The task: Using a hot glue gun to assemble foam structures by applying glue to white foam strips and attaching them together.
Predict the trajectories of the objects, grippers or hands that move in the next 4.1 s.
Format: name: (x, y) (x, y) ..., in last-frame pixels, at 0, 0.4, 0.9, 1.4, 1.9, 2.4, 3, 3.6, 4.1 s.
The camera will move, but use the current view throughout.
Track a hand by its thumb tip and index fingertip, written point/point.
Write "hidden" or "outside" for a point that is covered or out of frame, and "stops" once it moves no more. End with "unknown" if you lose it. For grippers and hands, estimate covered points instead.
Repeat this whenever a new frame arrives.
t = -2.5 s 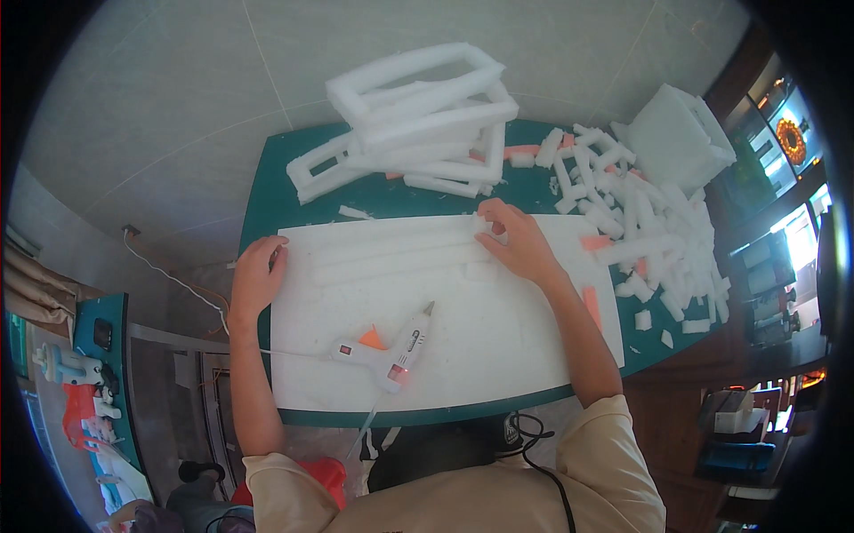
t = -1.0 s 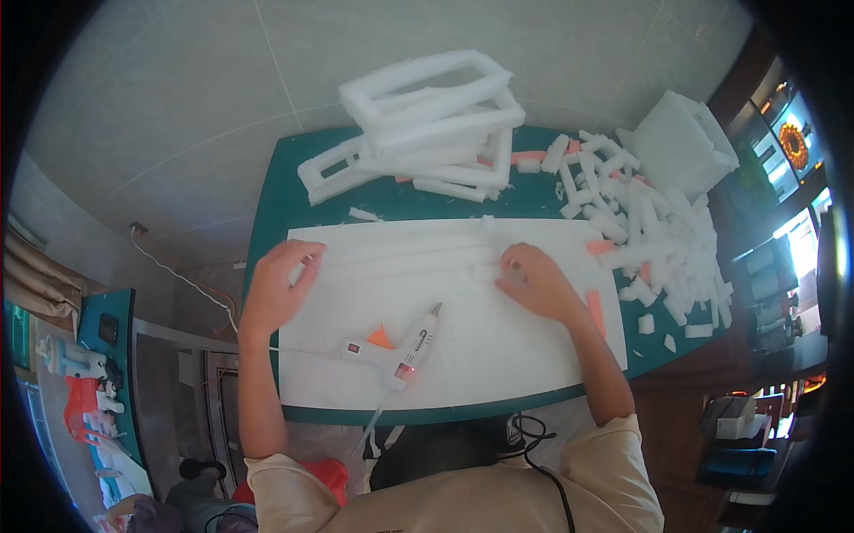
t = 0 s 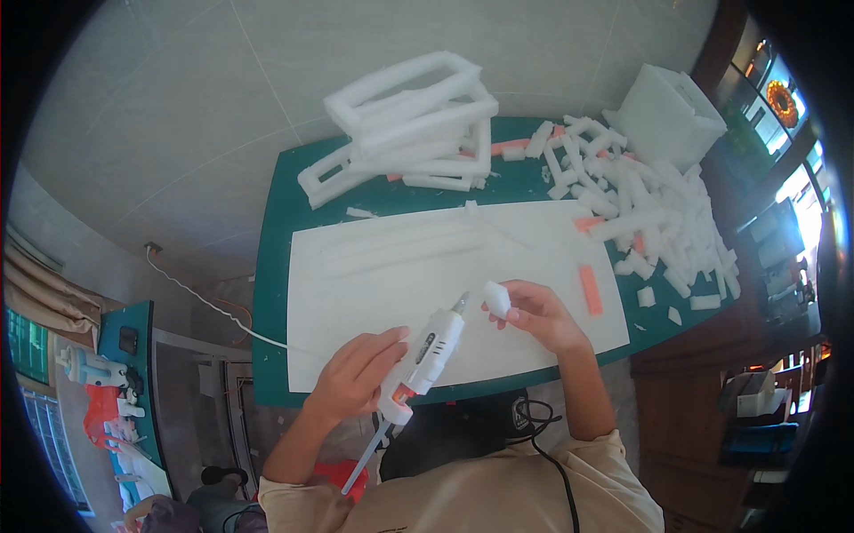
white hot glue gun: (430, 354) (438, 366) (441, 371) (441, 369) (442, 366) (431, 357) (416, 334) (426, 344) (426, 344)
small white foam block: (496, 298) (492, 313) (491, 312) (495, 311) (495, 310) (499, 313) (510, 289) (456, 297) (422, 282)
left hand: (390, 371)/(400, 346) (399, 369)/(407, 354) (402, 378)/(405, 364) (405, 380)/(404, 364) (404, 374)/(403, 361) (395, 362)/(403, 346) (384, 362)/(395, 333) (457, 337)/(477, 325) (431, 309)/(449, 294)
right hand: (506, 316)/(489, 296) (499, 328)/(486, 301) (500, 327)/(489, 302) (501, 323)/(494, 298) (500, 318)/(492, 295) (505, 321)/(493, 299) (522, 303)/(518, 286) (484, 316)/(484, 303) (467, 306)/(467, 290)

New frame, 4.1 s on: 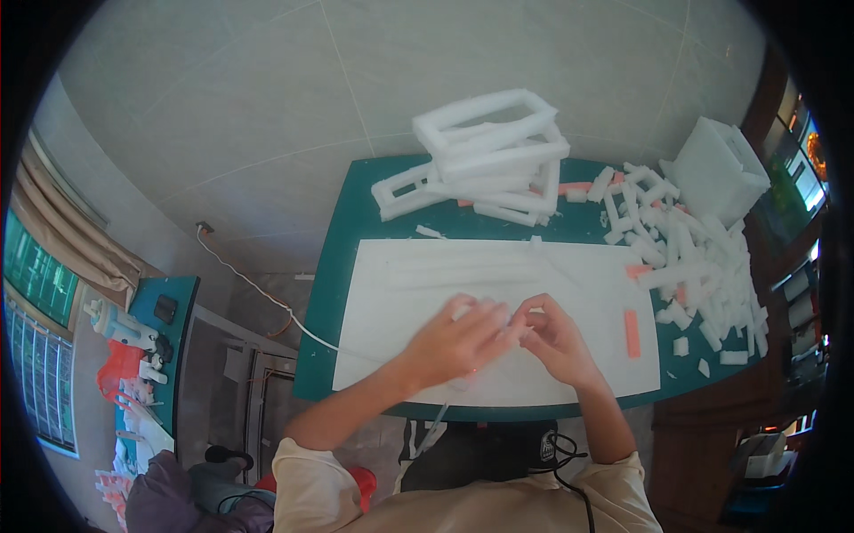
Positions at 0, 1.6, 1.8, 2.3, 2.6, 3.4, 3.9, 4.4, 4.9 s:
small white foam block: (486, 305) (386, 258) stops
left hand: (489, 332)/(510, 319) (385, 268)/(386, 259) stops
right hand: (522, 333)/(524, 319) (581, 260)/(582, 250) (579, 261)/(579, 251) (574, 263)/(575, 252) (566, 269)/(566, 255) (563, 271)/(561, 257) stops

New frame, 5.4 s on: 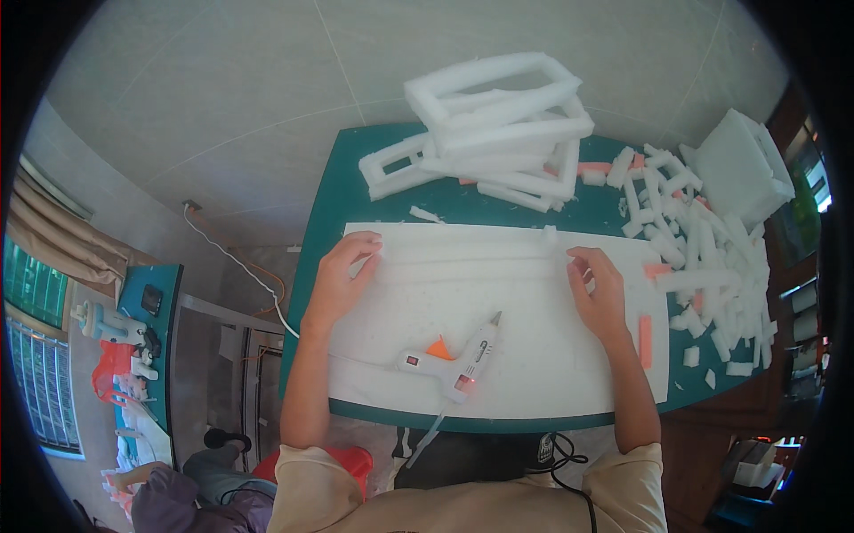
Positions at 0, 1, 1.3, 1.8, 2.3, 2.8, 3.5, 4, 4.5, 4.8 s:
white hot glue gun: (472, 360) (472, 360) (472, 360) (472, 360) (472, 360) (472, 360) (470, 358) (459, 364) (419, 363) (382, 348)
long white foam strip: (471, 272) (471, 272) (471, 272) (471, 272) (471, 272) (471, 272) (471, 272) (471, 272) (477, 290) (494, 307)
left hand: (376, 259)/(378, 248) (375, 259)/(377, 248) (375, 259)/(379, 248) (378, 260)/(381, 250) (374, 262)/(377, 236) (368, 265)/(368, 246) (414, 371)/(443, 350) (413, 375)/(435, 358) (390, 383)/(398, 359) (375, 370)/(370, 349)
right hand: (573, 268)/(573, 254) (557, 253)/(557, 229) (556, 251)/(557, 236) (557, 251)/(558, 239) (557, 251)/(561, 232) (569, 251)/(579, 218) (570, 253)/(579, 251) (553, 290)/(554, 267) (568, 304)/(563, 285) (583, 305)/(578, 286)

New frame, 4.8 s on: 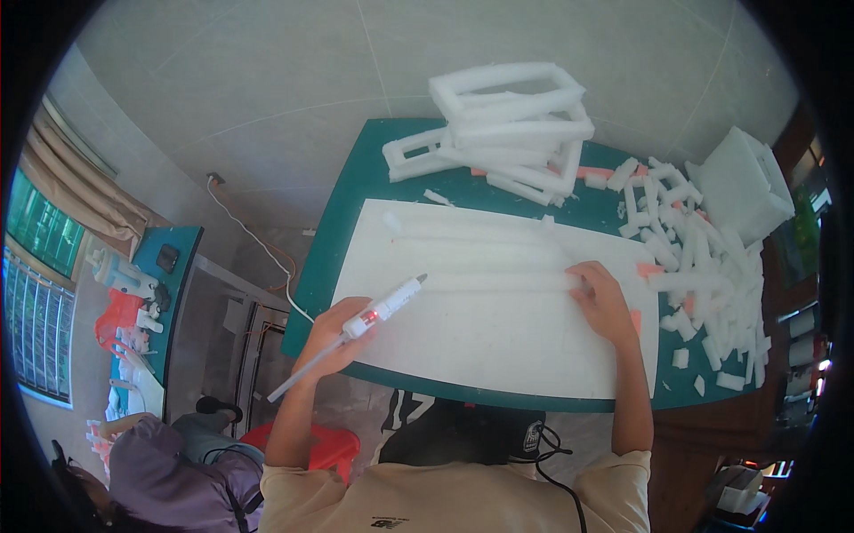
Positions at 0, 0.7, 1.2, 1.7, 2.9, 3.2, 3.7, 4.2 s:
white hot glue gun: (383, 308) (368, 300) (368, 299) (370, 296) (370, 313) (396, 335) (424, 331) (423, 331)
long white foam strip: (490, 281) (489, 280) (490, 280) (492, 280) (489, 279) (488, 279) (497, 260) (481, 220)
left hand: (374, 331)/(372, 310) (360, 321)/(359, 315) (360, 320)/(355, 309) (360, 318)/(353, 310) (361, 332)/(357, 312) (369, 351)/(375, 327) (384, 347)/(400, 327) (388, 240)/(381, 198)
right hand: (575, 295)/(572, 276) (575, 296)/(570, 278) (574, 296)/(570, 278) (574, 296)/(570, 279) (574, 297)/(569, 278) (573, 297)/(569, 277) (583, 285)/(576, 268) (591, 239)/(575, 236)

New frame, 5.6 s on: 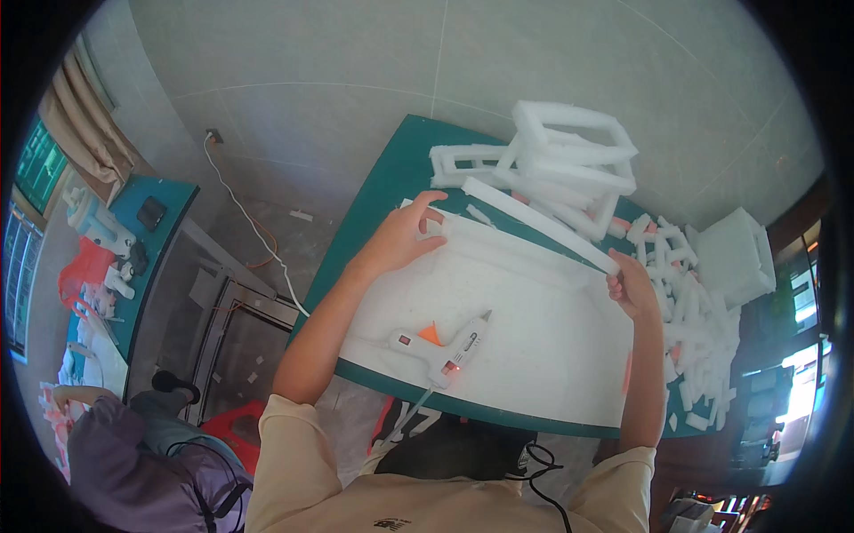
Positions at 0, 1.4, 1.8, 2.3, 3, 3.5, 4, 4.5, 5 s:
long white foam strip: (542, 224) (528, 239) (529, 239) (528, 241) (524, 244) (523, 242) (520, 245) stops
left hand: (444, 243)/(443, 198) (447, 242)/(454, 199) (444, 241)/(463, 205) (445, 241)/(465, 208) (448, 222)/(456, 212) (441, 222)/(440, 217) (434, 222)/(435, 216) stops
right hand: (613, 249)/(608, 258) (605, 243)/(599, 258) (607, 240)/(602, 258) (608, 243)/(603, 262) (603, 242)/(598, 258) (608, 239)/(595, 254) (607, 262)/(594, 262) (604, 283)/(604, 269) (599, 281)/(596, 274)

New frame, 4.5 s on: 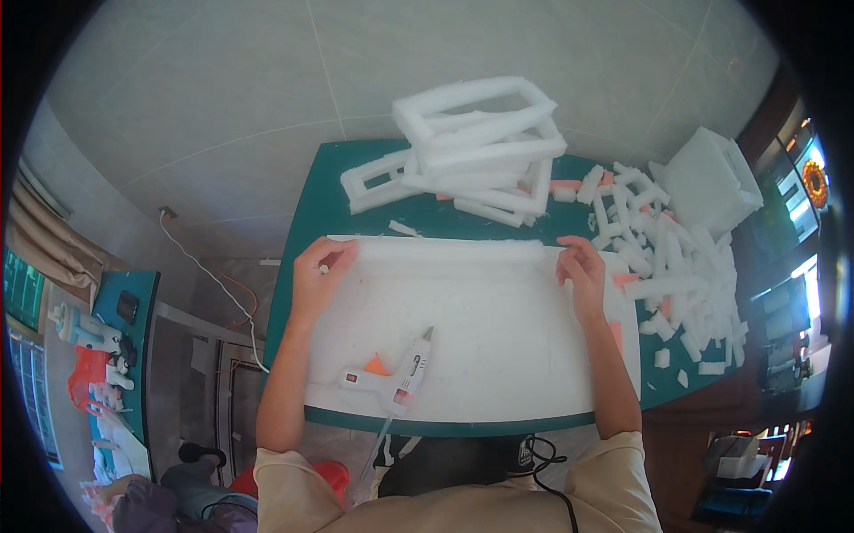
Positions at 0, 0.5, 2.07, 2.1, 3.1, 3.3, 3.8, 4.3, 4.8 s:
right hand: (560, 258)/(556, 243) (556, 256)/(552, 249) (521, 288)/(531, 242) (522, 289)/(530, 243) (534, 270)/(530, 242) stops

